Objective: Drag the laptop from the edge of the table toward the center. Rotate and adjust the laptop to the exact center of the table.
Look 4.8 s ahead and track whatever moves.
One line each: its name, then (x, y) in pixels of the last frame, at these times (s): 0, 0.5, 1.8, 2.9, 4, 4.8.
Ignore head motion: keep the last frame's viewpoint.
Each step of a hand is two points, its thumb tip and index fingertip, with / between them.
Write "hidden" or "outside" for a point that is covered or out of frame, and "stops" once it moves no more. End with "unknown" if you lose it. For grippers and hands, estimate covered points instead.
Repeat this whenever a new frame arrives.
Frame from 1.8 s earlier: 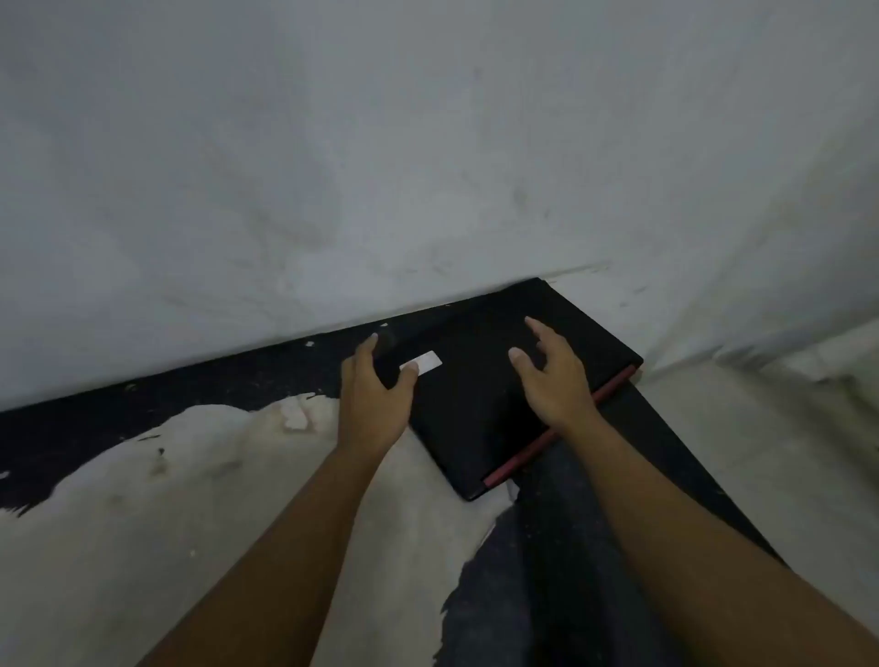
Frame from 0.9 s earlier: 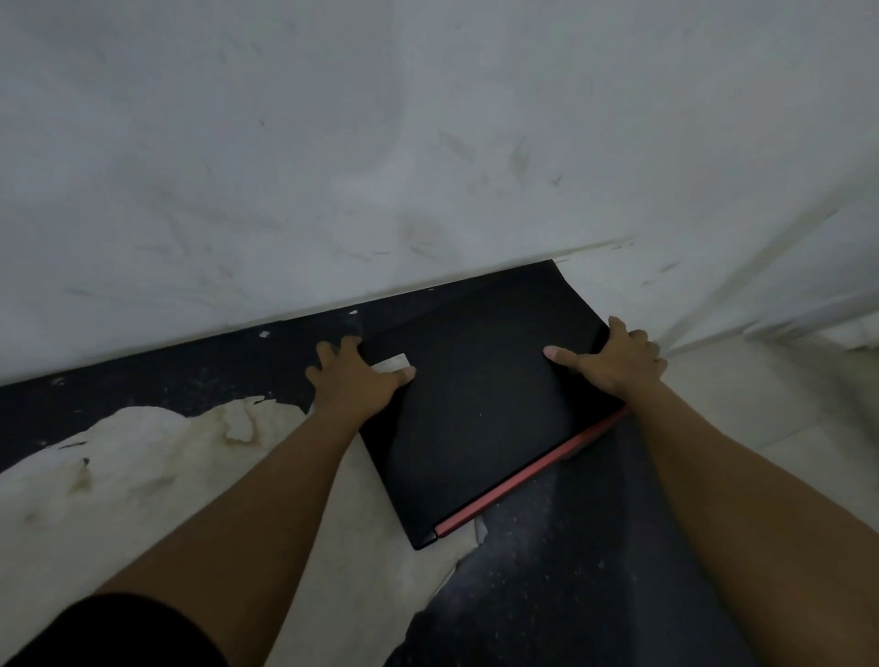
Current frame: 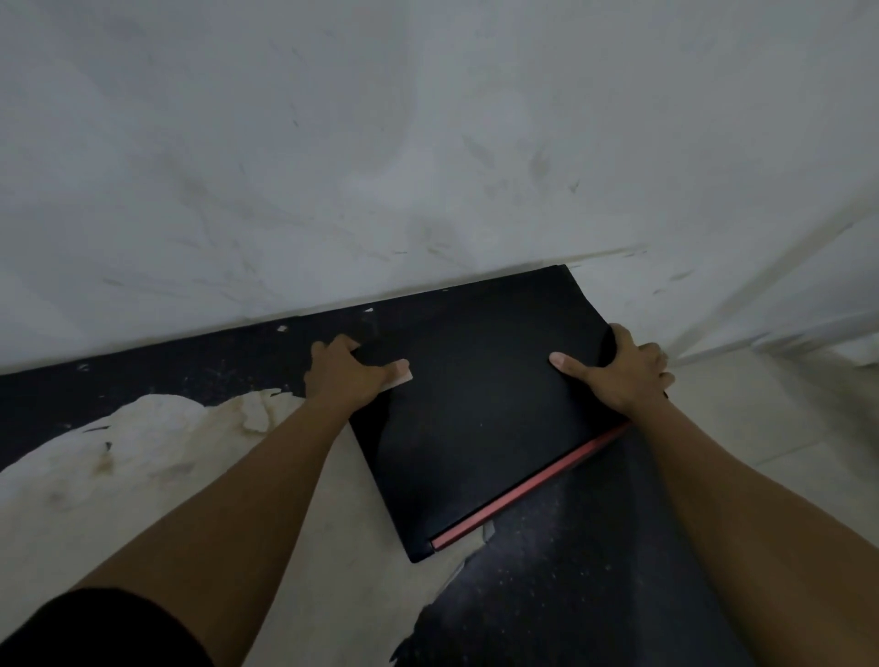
black laptop with red hinge: (483, 402) (444, 430) (439, 447) (426, 473) (345, 539) (275, 555)
left hand: (411, 360)/(358, 351) (367, 408)/(308, 403) (408, 408)/(349, 346) (399, 411)/(333, 361) (345, 341)/(313, 376) (210, 354)/(196, 405)
right hand: (553, 354)/(609, 328) (506, 365)/(559, 326) (524, 400)/(586, 418) (524, 355)/(555, 386) (318, 396)/(371, 369) (360, 447)/(401, 477)

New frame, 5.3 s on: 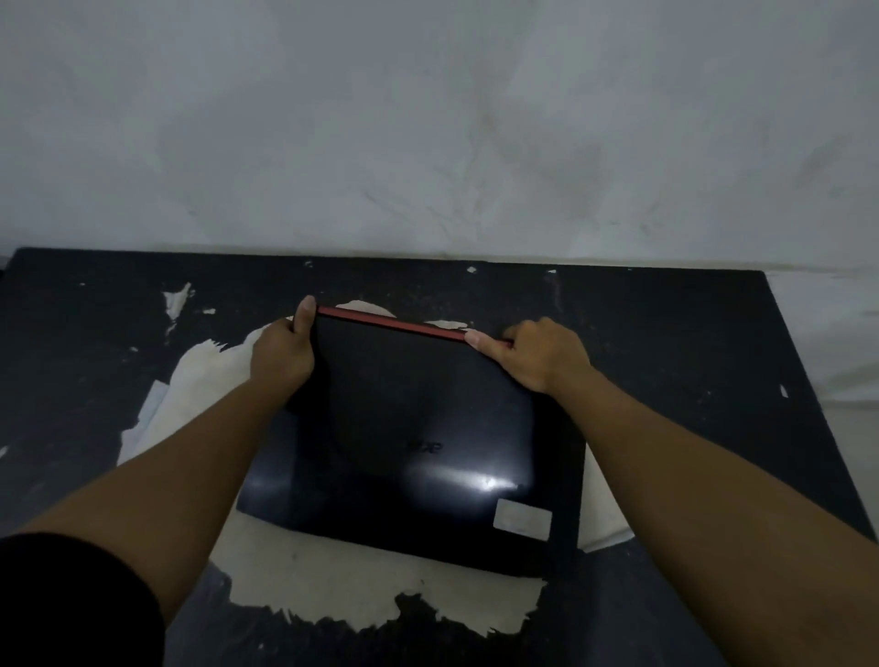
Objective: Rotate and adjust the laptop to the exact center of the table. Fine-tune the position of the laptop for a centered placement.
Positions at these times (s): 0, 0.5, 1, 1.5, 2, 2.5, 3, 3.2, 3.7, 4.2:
black laptop with red hinge: (419, 437) (403, 439) (411, 436) (409, 436) (408, 440) (406, 437) (406, 448) (405, 454) (390, 510) (336, 630)
left hand: (307, 294)/(308, 341) (305, 326)/(283, 368) (319, 349)/(261, 356) (298, 437)/(239, 445) (299, 434)/(250, 443) (292, 421)/(247, 413) (312, 455)/(240, 413) (314, 473)/(248, 420) (298, 555)/(247, 447) outside/(183, 574)
right hand: (467, 332)/(503, 357) (473, 340)/(495, 335) (496, 382)/(520, 350) (508, 438)/(566, 446) (522, 424)/(570, 436) (523, 420)/(572, 437) (512, 441)/(557, 454) (506, 445)/(553, 457) (483, 511)/(547, 462) (444, 640)/(512, 558)

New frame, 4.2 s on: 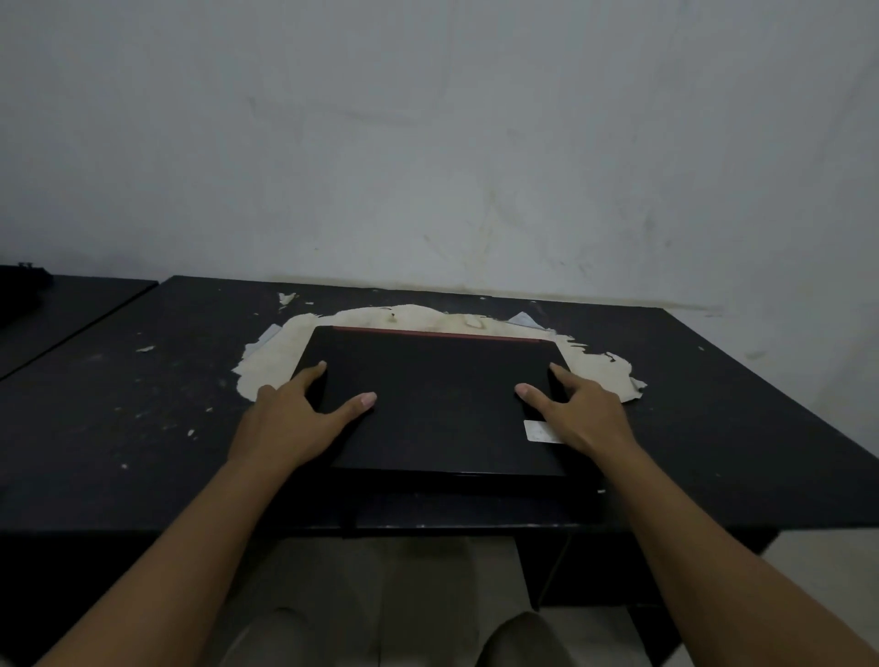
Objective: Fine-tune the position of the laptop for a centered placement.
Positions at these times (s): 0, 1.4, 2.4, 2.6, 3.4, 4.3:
black laptop with red hinge: (438, 396) (408, 432) (405, 437) (399, 435) (392, 442) (397, 444)
left hand: (375, 390)/(325, 360) (337, 432)/(284, 396) (325, 549)/(284, 431) (319, 545)/(275, 430) stops
right hand: (521, 382)/(554, 363) (498, 413)/(531, 391) (496, 412)/(530, 389) (490, 411)/(522, 388) (490, 441)/(524, 415) (467, 499)/(515, 426)

